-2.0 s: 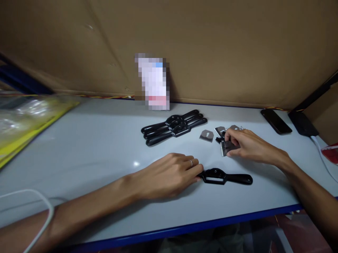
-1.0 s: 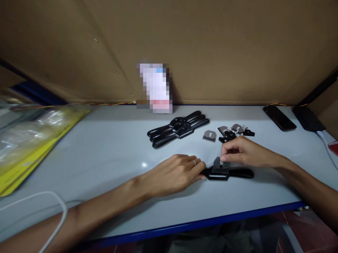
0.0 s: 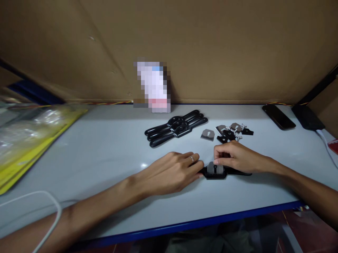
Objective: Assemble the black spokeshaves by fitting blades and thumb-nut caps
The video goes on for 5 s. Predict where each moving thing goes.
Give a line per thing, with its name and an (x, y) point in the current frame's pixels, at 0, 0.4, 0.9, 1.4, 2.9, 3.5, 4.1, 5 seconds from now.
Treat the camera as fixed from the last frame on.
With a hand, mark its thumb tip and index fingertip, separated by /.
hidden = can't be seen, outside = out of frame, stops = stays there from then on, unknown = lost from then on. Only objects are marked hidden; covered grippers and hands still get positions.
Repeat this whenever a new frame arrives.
black blade cap: (247, 131) hidden hidden hidden (247, 129) (253, 133) (238, 143) (216, 170)
right hand: (215, 162)/(221, 164) (222, 140)/(230, 143) (244, 114)/(251, 119) (243, 114)/(254, 120) (249, 134)/(260, 134) (256, 130)/(251, 129) (235, 137)/(241, 141) (219, 164)/(220, 169)

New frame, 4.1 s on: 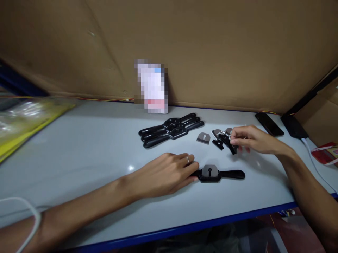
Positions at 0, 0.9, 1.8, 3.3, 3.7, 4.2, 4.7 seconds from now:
black blade cap: (232, 148) (210, 173) stops
silver thumb screw: hidden (242, 126) (246, 126) (233, 140) (213, 144) (197, 163) (197, 165)
left hand: (197, 176)/(189, 174) (198, 175)/(191, 172) (197, 175)/(188, 174) (196, 175)/(189, 174) (201, 169)/(191, 165) (198, 166)/(192, 174) (197, 165)/(191, 171)
right hand: (230, 141)/(236, 145) (214, 167)/(215, 172) (249, 125)/(245, 122) (237, 143)/(236, 146) (220, 145)/(218, 148) (208, 165)/(200, 167) (199, 164)/(203, 166)

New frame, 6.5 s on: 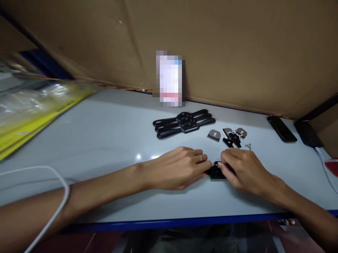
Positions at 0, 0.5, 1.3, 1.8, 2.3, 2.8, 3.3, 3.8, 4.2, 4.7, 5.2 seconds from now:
left hand: (206, 173)/(201, 171) (205, 173)/(199, 172) (206, 174)/(199, 172) (205, 173)/(200, 172) (205, 173)/(201, 171) (205, 173)/(212, 163) (206, 173)/(211, 164) (206, 173)/(209, 165) (206, 173)/(208, 165) (206, 174)/(202, 170) (205, 174)/(201, 170)
right hand: (220, 162)/(225, 170) (221, 170)/(229, 182) (222, 172)/(228, 182) (222, 169)/(225, 179) (229, 158)/(228, 167) (237, 173)/(225, 171) (234, 171)/(223, 172) (235, 171)/(224, 171) (234, 172)/(223, 171) (235, 172)/(228, 171) (235, 171)/(229, 171)

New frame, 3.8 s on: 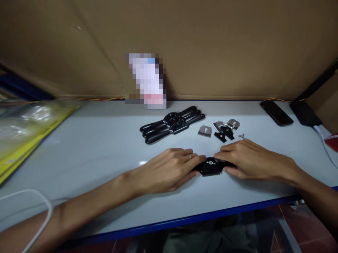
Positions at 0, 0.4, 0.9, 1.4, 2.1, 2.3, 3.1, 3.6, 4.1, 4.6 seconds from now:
left hand: (199, 171)/(203, 161) (199, 170)/(202, 162) (199, 171)/(197, 167) (199, 171)/(195, 168) (198, 171)/(195, 169) stops
right hand: (229, 164)/(219, 165) (229, 164)/(218, 165) (230, 164)/(223, 165) (230, 164)/(224, 164) (225, 165)/(213, 167) (225, 163)/(221, 169) (226, 162)/(214, 163) (220, 161)/(215, 162) (212, 161)/(217, 161) (209, 162)/(216, 161)

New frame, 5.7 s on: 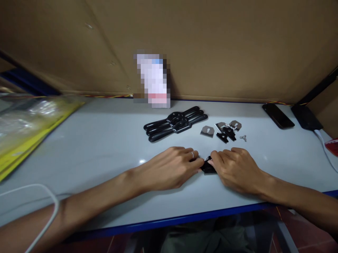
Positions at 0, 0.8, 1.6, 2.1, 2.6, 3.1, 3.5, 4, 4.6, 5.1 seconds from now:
right hand: (212, 161)/(216, 165) (229, 163)/(223, 167) (229, 163)/(223, 167) (228, 164)/(223, 166) (228, 163)/(224, 166) (228, 164)/(224, 165) (228, 163)/(221, 164) (234, 163)/(221, 165) (236, 164)/(221, 167) (210, 162)/(218, 157)

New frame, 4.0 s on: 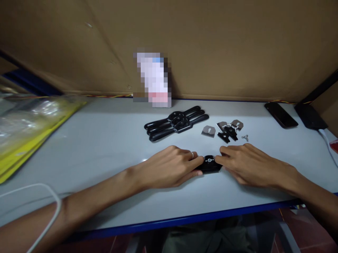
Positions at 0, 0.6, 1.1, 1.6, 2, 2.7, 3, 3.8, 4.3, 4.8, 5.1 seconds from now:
black spokeshave body: (211, 167) (211, 167) (211, 167) (211, 167) (211, 164) (212, 164) (211, 165) (206, 162) (206, 160) (218, 134) (255, 111)
black blade cap: (210, 164) (210, 165) (210, 165) hidden hidden (212, 162) (211, 164) (206, 161) (205, 160) (218, 133) (255, 110)
silver thumb screw: (210, 160) (209, 160) (211, 161) hidden hidden (211, 158) (210, 159) (205, 159) (205, 157) (218, 129) hidden
left hand: (202, 171)/(192, 167) (202, 171)/(193, 167) (204, 171)/(194, 167) (207, 169)/(194, 167) (205, 168)/(195, 166) (207, 169)/(194, 167) (206, 170)/(192, 170) (199, 166)/(190, 164) (200, 165)/(190, 165) (176, 133)/(180, 123) (181, 123)/(180, 119)
right hand: (236, 163)/(223, 165) (237, 164)/(223, 167) (212, 162)/(219, 157) (210, 161)/(217, 162) (210, 159)/(216, 161) (223, 151)/(229, 157) (224, 163)/(228, 162) (219, 165)/(219, 164) (218, 165)/(215, 164) (232, 140)/(233, 144) (256, 116)/(266, 118)

